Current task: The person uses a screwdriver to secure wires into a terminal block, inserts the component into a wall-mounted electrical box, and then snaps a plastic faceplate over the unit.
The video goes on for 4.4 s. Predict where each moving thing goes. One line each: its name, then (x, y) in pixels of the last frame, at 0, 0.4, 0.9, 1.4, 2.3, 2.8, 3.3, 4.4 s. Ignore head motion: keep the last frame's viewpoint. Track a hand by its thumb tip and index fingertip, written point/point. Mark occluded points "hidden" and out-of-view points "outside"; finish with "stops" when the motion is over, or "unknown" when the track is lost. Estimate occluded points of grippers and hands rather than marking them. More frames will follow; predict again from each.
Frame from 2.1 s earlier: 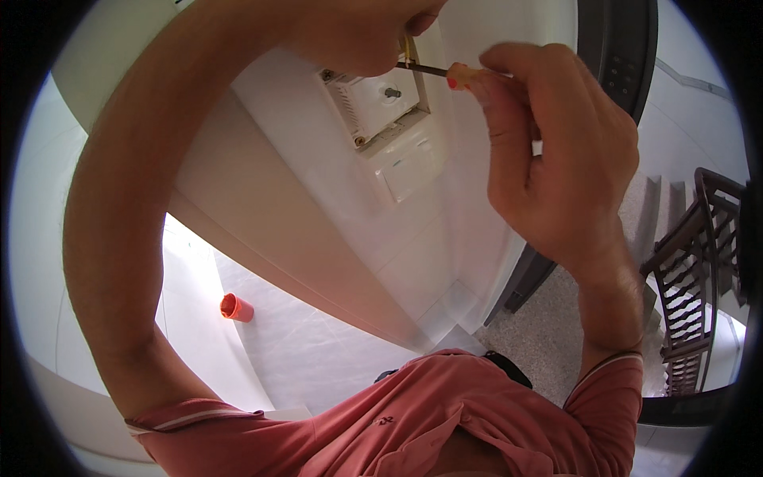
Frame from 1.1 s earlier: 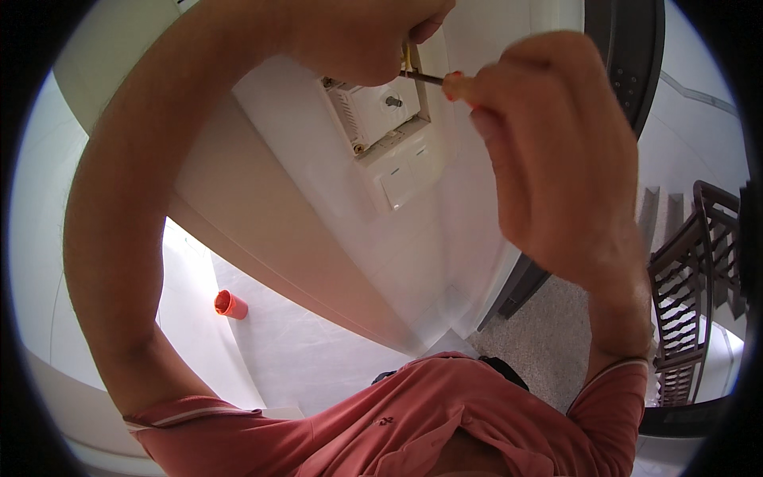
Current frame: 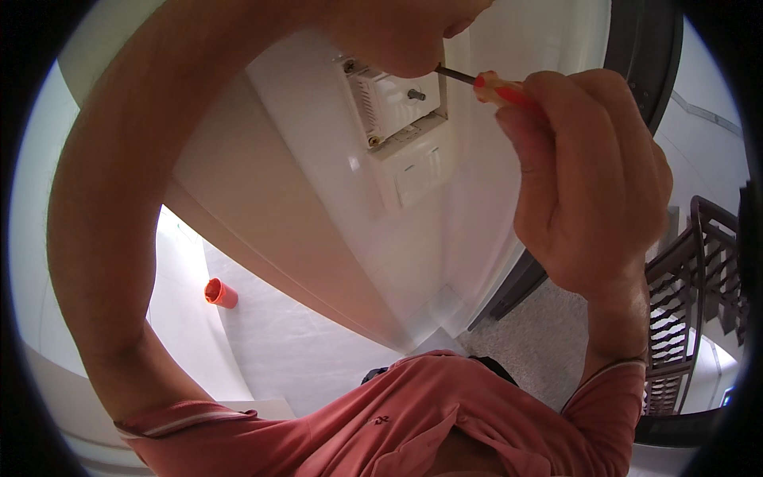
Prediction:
red-handled screwdriver: (494, 89) (486, 78) (500, 76) (489, 86) (494, 88) (511, 89) (558, 114) (573, 242)
yellow electrical wires: (431, 44) (431, 45) (434, 48) (432, 49) hidden hidden (443, 43) (443, 64)
left hand: (392, 38)/(419, 35) (397, 35)/(428, 34) (404, 35)/(438, 31) (403, 36)/(432, 33) (399, 40)/(412, 48) (410, 49)/(430, 52) (408, 33)/(431, 27) (429, 50)/(406, 33)
right hand: (506, 103)/(524, 83) (503, 102)/(517, 73) (513, 85)/(510, 51) (502, 86)/(519, 70) (507, 102)/(521, 85) (524, 97)/(542, 91) (564, 125)/(586, 130) (570, 252)/(596, 235)

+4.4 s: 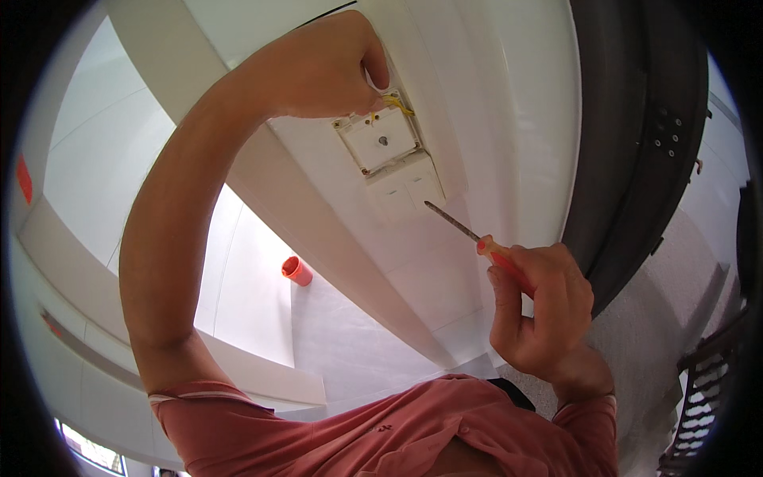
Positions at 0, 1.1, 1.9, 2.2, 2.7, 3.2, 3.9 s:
red-handled screwdriver: (490, 249) (452, 192) (448, 183) (448, 185) (454, 189) (460, 190) (460, 195)
yellow electrical wires: (395, 103) (381, 96) (388, 99) stops
left hand: (371, 97)/(371, 84) (357, 96)/(364, 97) (346, 92)/(354, 94) (346, 92)/(348, 94) (361, 95)/(380, 95) (358, 98)/(363, 98) (352, 103)/(356, 100)
right hand: (498, 263)/(511, 245) (464, 217)/(479, 192) (462, 197)/(468, 180) (459, 197)/(466, 183) (466, 201)/(470, 187) (472, 202)/(479, 188) (473, 209)/(480, 193)

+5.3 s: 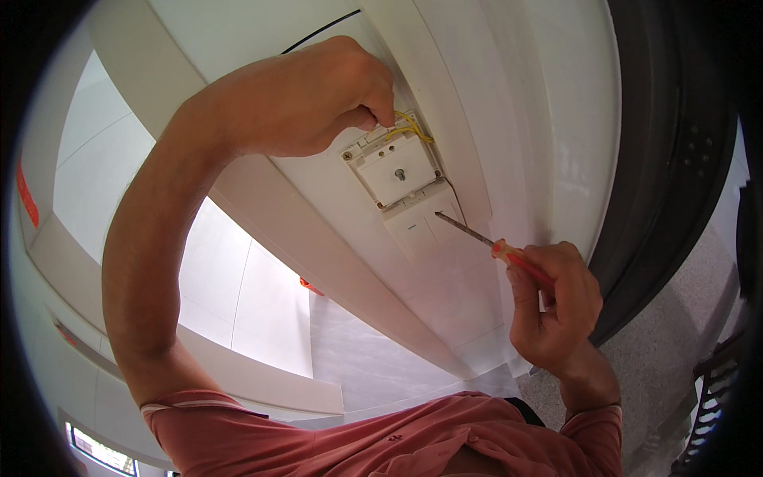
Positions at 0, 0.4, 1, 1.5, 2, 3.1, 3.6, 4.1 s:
red-handled screwdriver: (504, 252) (500, 255) (502, 262) (503, 263) (482, 243) (430, 198) (423, 206) (417, 211)
yellow electrical wires: (403, 126) (403, 128) (406, 126) (409, 126) (410, 125) (410, 125) (418, 130) (419, 131)
left hand: (366, 121)/(380, 124) (370, 137)/(370, 129) (362, 132)/(354, 127) (358, 134)/(350, 132) (352, 132)/(359, 130) (361, 133)/(360, 130) (358, 136)/(365, 139) (355, 135)/(368, 138)
right hand: (516, 263)/(526, 250) (512, 268)/(523, 254) (515, 275)/(525, 262) (516, 278)/(526, 264) (494, 261)/(507, 243) (440, 213)/(442, 196) (445, 230)/(427, 211) (446, 234)/(430, 217)

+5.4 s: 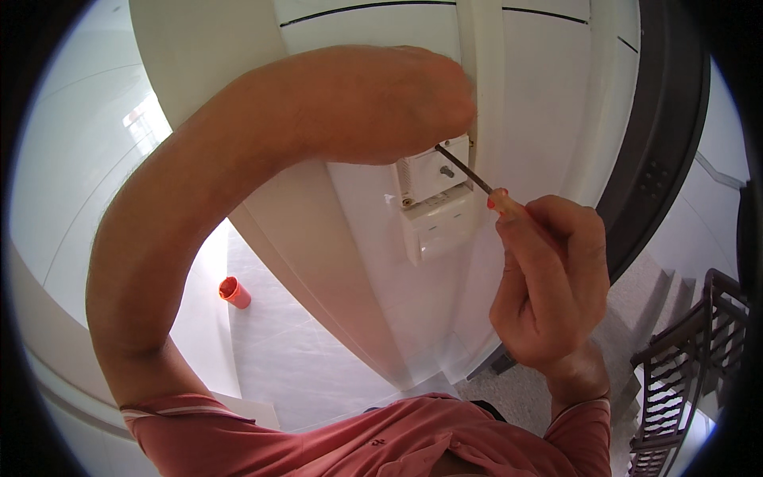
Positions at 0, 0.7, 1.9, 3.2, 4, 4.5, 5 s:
red-handled screwdriver: (500, 202) (491, 202) (490, 203) (489, 176) (478, 168) (485, 151) (486, 150)
yellow electrical wires: hidden hidden (461, 129) (452, 106) (446, 101) stops
left hand: (402, 123)/(415, 128) (399, 120)/(410, 126) (394, 115)/(416, 120) (401, 103)/(420, 101) (396, 105)/(409, 99) stops
right hand: (511, 227)/(512, 208) (503, 228)/(511, 203) (502, 239)/(510, 206) (497, 216)/(500, 185) (494, 203)/(491, 183) (506, 187)/(510, 148) (490, 177)/(501, 135)

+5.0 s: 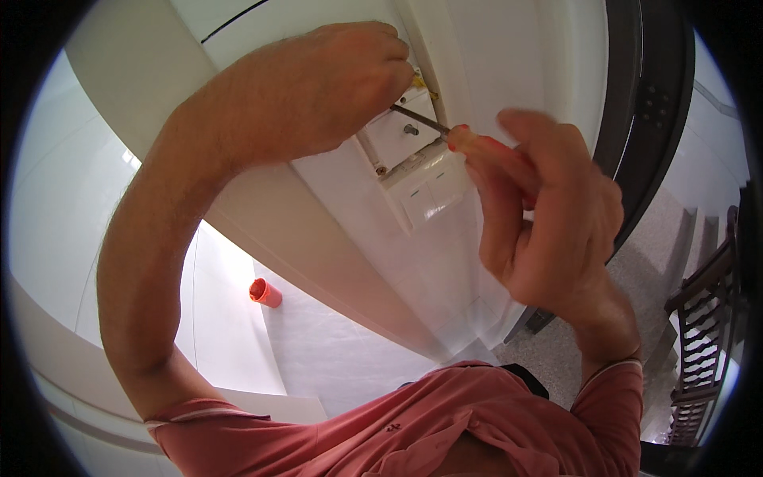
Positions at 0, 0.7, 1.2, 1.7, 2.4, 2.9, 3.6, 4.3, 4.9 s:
red-handled screwdriver: (466, 141) (459, 135) (472, 147) (466, 148) (452, 132) (452, 133) (460, 130) (477, 133) (465, 133)
left hand: (365, 98)/(379, 90) (365, 99)/(382, 88) (366, 96)/(387, 88) (369, 97)/(369, 93) (369, 90)/(376, 85) (344, 108)/(332, 103) (328, 98)/(307, 102) (370, 98)/(362, 100) (382, 102)/(386, 101)
right hand: (478, 169)/(480, 121) (479, 159)/(488, 123) (494, 163)/(503, 146) (486, 183)/(492, 155) (476, 156)/(483, 124) (469, 169)/(479, 129) (487, 149)/(461, 116) (496, 162)/(484, 118) (472, 138)/(500, 141)

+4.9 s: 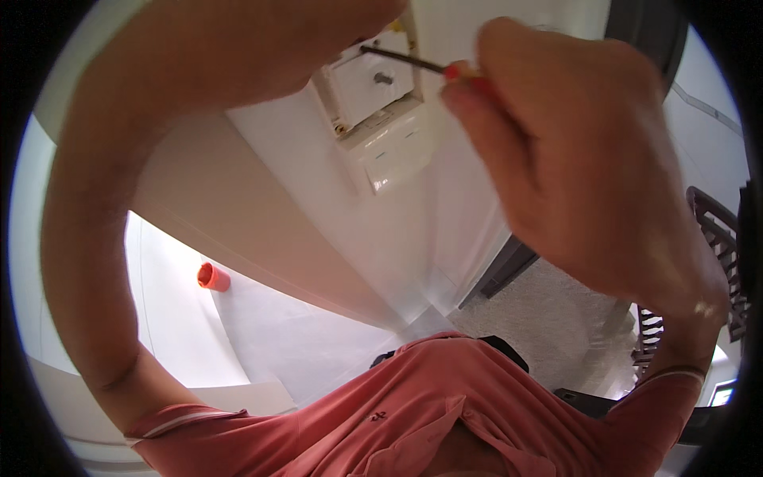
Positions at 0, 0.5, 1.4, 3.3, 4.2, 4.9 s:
red-handled screwdriver: (460, 78) (584, 209) (542, 243) outside hidden hidden
yellow electrical wires: (392, 24) (378, 27) (364, 22) hidden hidden hidden
left hand: (338, 42)/(343, 42) (333, 10)/(335, 15) (316, 11)/(323, 19) (455, 53)/(452, 41) (574, 460)/(575, 455) outside
right hand: (470, 84)/(509, 92) (584, 223)/(607, 222) (536, 256)/(551, 244) outside unknown

